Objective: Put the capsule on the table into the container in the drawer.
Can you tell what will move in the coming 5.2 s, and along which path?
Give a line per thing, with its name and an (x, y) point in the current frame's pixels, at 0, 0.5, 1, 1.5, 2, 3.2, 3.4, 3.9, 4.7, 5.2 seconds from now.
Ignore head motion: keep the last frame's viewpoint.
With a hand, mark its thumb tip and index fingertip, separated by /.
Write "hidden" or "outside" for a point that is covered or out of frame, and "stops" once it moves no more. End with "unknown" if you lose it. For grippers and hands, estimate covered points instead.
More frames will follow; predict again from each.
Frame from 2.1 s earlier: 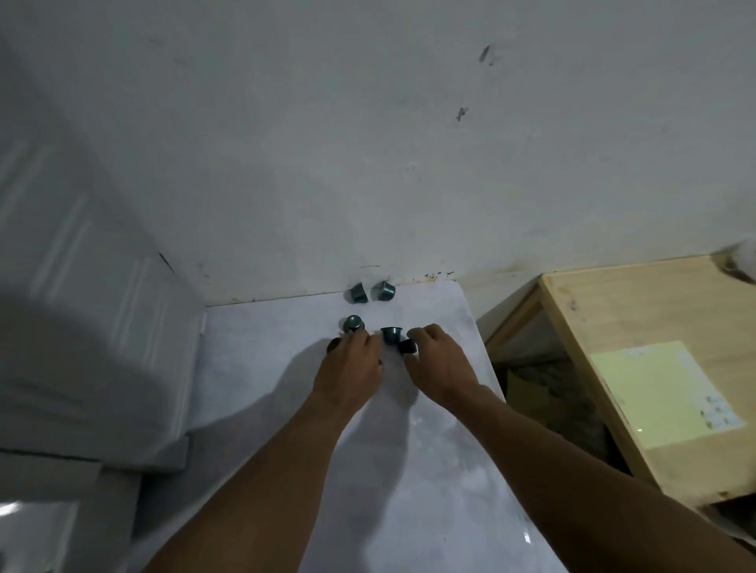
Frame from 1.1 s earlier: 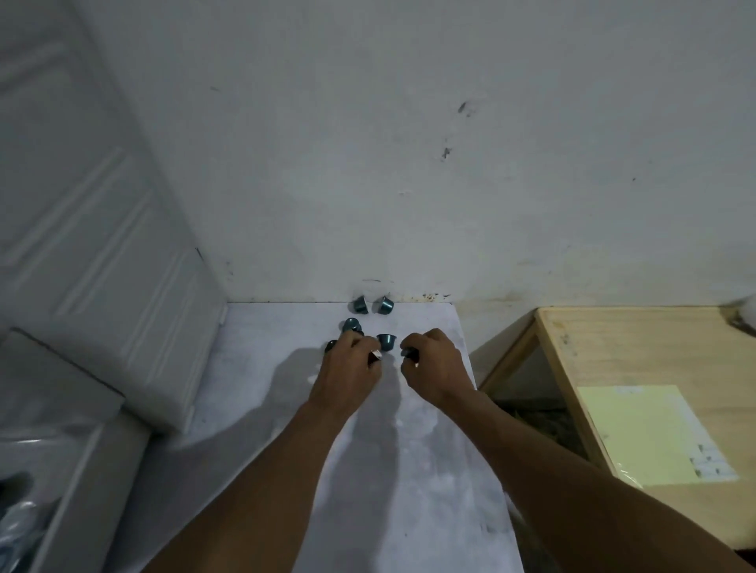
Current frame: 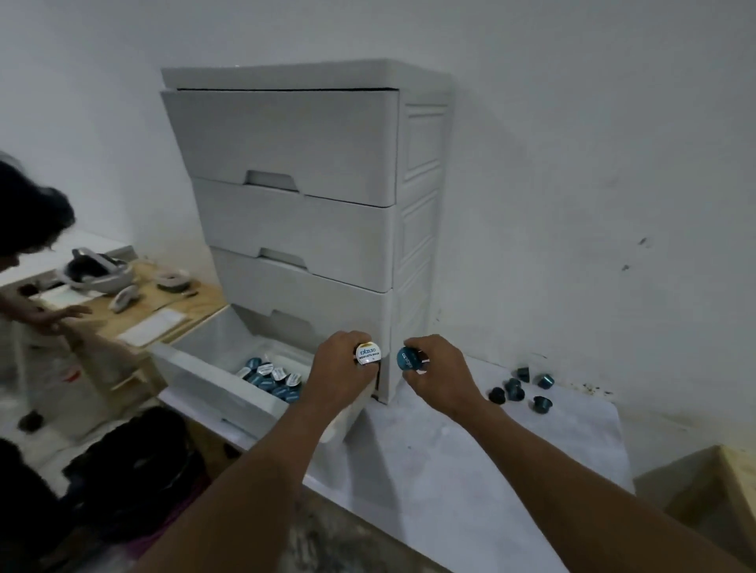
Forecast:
white-lidded coffee capsule: (367, 352) (265, 352) (275, 343) (304, 356) (315, 367) (312, 380) stops
teal coffee capsule: (410, 358) (310, 357) (310, 356) (325, 369) (329, 379) (325, 385) stops
left hand: (373, 362)/(368, 353) (268, 358)/(267, 352) (276, 350)/(280, 338) (300, 360)/(311, 346) (306, 370)/(320, 362) (309, 379)/(319, 371) (309, 379)/(317, 372) (305, 366)/(315, 358) (300, 339)/(312, 325) (417, 395)/(423, 374)
right hand: (406, 369)/(406, 347) (299, 368)/(303, 346) (306, 363)/(303, 351) (317, 371)/(323, 356) (322, 382)/(323, 378) (321, 378)/(324, 379) (320, 377)/(323, 378) (323, 370)/(328, 364) (338, 364)/(361, 355) (458, 406)/(486, 393)

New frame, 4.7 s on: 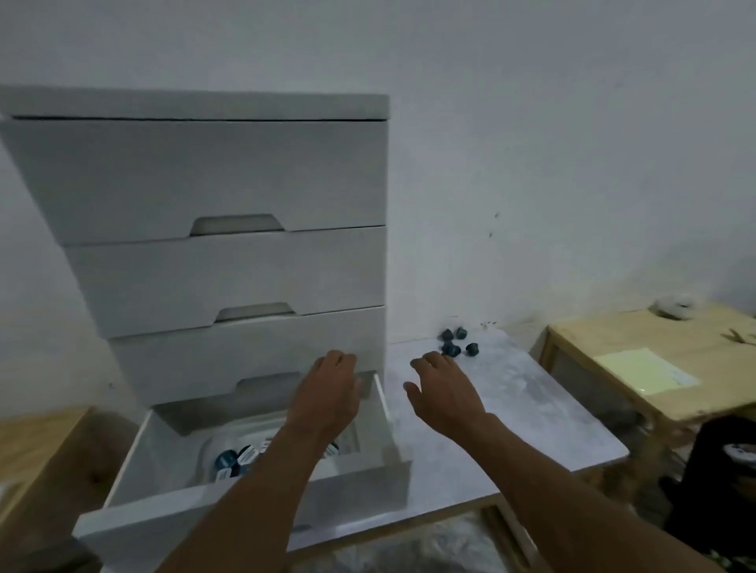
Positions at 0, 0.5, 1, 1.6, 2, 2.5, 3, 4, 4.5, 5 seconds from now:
teal coffee capsule: (446, 359) (446, 359) (446, 359) (446, 359) (450, 359) (448, 357) (466, 330) (411, 387) (296, 453) (227, 434)
white-lidded coffee capsule: (471, 348) (471, 348) (471, 348) (471, 348) (471, 348) (473, 350) (491, 324) (446, 369) (351, 422) (280, 420)
left hand: (354, 378)/(352, 360) (480, 366)/(476, 348) (501, 360)/(493, 344) (463, 347)/(460, 342) (454, 351)/(445, 343) (451, 348)/(445, 348) (468, 327)/(466, 321) (423, 388)/(403, 375) (306, 460)/(292, 433) (237, 436)/(223, 416)
right hand: (409, 378)/(414, 363) (519, 354)/(521, 338) (543, 341)/(538, 332) (486, 332)/(482, 328) (468, 342)/(465, 337) (472, 344)/(470, 343) (496, 324)/(489, 322) (442, 380)/(432, 364) (345, 434)/(333, 413) (282, 429)/(267, 413)

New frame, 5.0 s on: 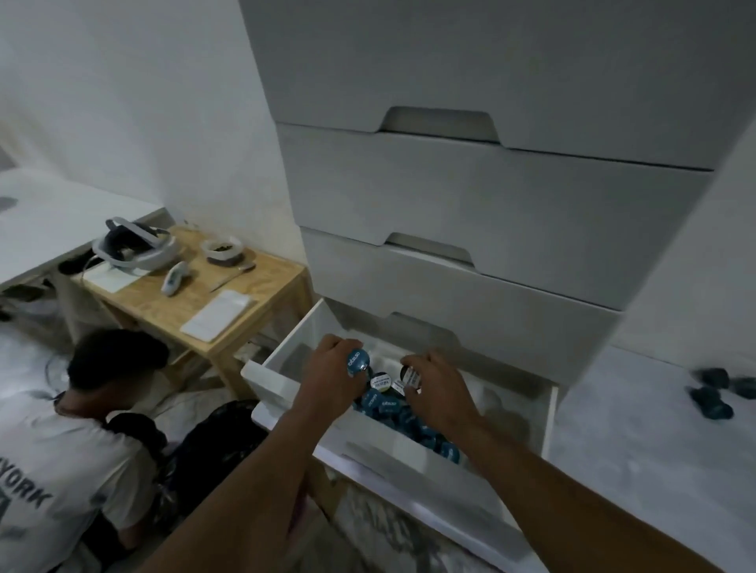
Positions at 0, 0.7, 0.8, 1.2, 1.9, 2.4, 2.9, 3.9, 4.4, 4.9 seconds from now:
teal coffee capsule: (357, 362) (372, 348) (375, 349) (381, 355) (377, 358) hidden hidden (372, 356) stops
white-lidded coffee capsule: (410, 377) (394, 359) (395, 359) (395, 361) (394, 363) (388, 362) stops
left hand: (363, 370)/(360, 342) (371, 354)/(377, 332) (370, 353)/(378, 334) (372, 355)/(379, 345) (368, 350)/(377, 349) (369, 350)/(379, 348) (369, 348)/(379, 347) (512, 440)/(502, 414) (743, 505)/(730, 466) (721, 420)/(721, 408)
right hand: (409, 385)/(402, 360) (394, 366)/(392, 343) (394, 367)/(393, 345) (395, 370)/(396, 354) (399, 365)/(396, 357) (396, 363)/(391, 354) (394, 363)/(395, 356) (560, 453)/(580, 425) outside outside

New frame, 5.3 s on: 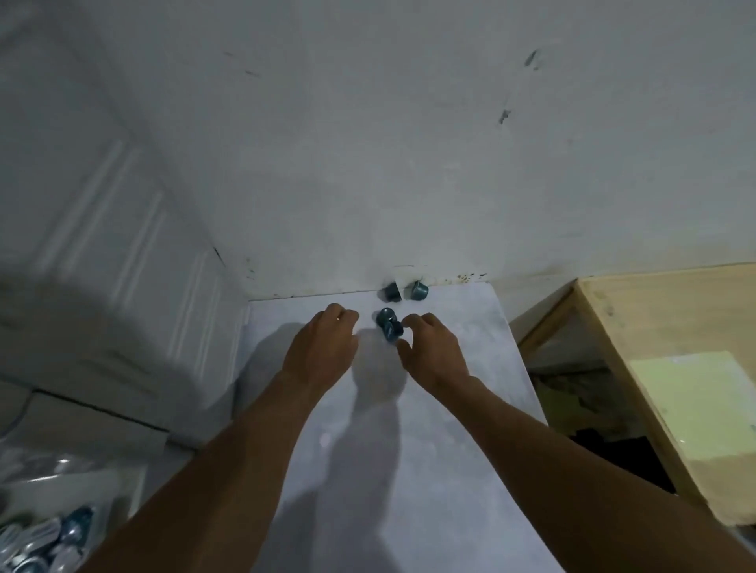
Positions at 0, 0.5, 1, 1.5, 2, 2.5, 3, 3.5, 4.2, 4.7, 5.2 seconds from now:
teal coffee capsule: (385, 317) (386, 317) (389, 317) (379, 324) (372, 338) (316, 468) outside outside outside outside outside
teal coffee capsule: (392, 330) (407, 325) (409, 320) (418, 319) (419, 327) (395, 440) outside outside outside outside (10, 504)
left hand: (345, 350)/(348, 335) (376, 318)/(381, 302) (389, 316)/(393, 297) (387, 326)/(375, 316) (378, 351)/(372, 322) (337, 503)/(315, 463) outside outside outside outside outside
right hand: (401, 336)/(405, 322) (413, 323)/(406, 316) (415, 316)/(406, 304) (409, 320)/(418, 305) (411, 339)/(417, 317) (391, 470)/(391, 424) outside outside outside outside/(2, 506) (3, 527)/(16, 502)

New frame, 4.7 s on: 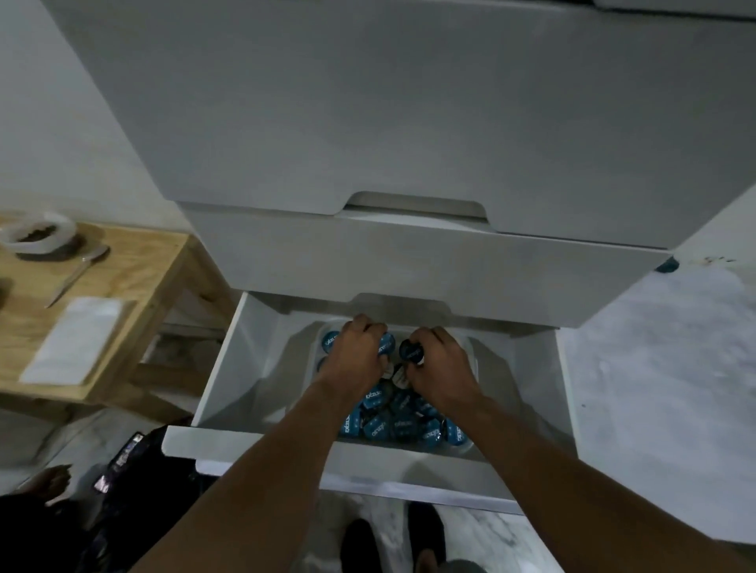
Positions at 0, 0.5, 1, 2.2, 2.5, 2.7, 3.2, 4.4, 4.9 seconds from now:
left hand: (381, 353)/(384, 325) (379, 349)/(383, 328) (375, 344)/(381, 343) (460, 441)/(450, 417) (618, 453)/(590, 424) (719, 420)/(705, 395) outside (654, 266)/(658, 252) (635, 274)/(641, 263)
right hand: (416, 367)/(411, 346) (409, 362)/(408, 348) (415, 356)/(405, 348) (559, 430)/(559, 395) (726, 448)/(716, 398) outside outside (693, 261)/(680, 248) (679, 266)/(665, 259)

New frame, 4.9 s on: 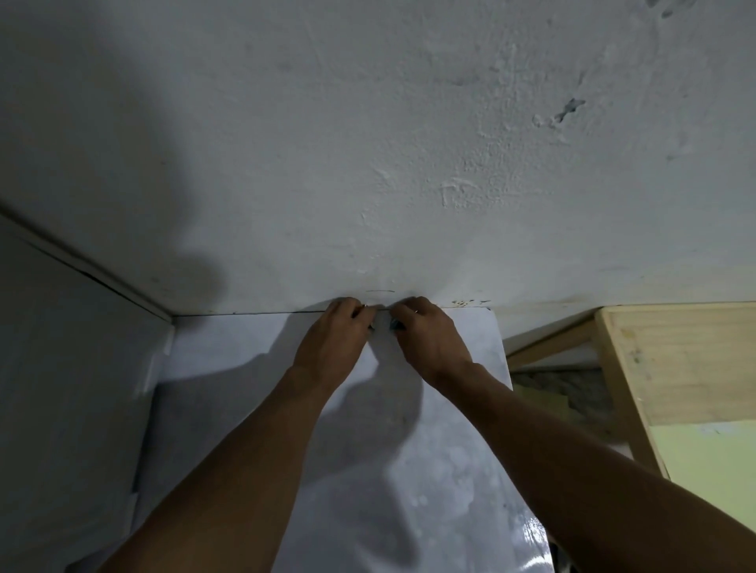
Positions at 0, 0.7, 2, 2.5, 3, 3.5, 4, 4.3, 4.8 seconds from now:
white-lidded coffee capsule: (371, 325) (375, 347) outside outside outside outside outside outside outside
teal coffee capsule: (397, 324) (421, 343) outside outside outside outside outside outside outside
left hand: (354, 340)/(364, 321) (375, 364)/(373, 349) outside outside outside outside outside outside outside
right hand: (406, 327)/(395, 314) (417, 355)/(422, 336) outside outside outside outside outside outside outside

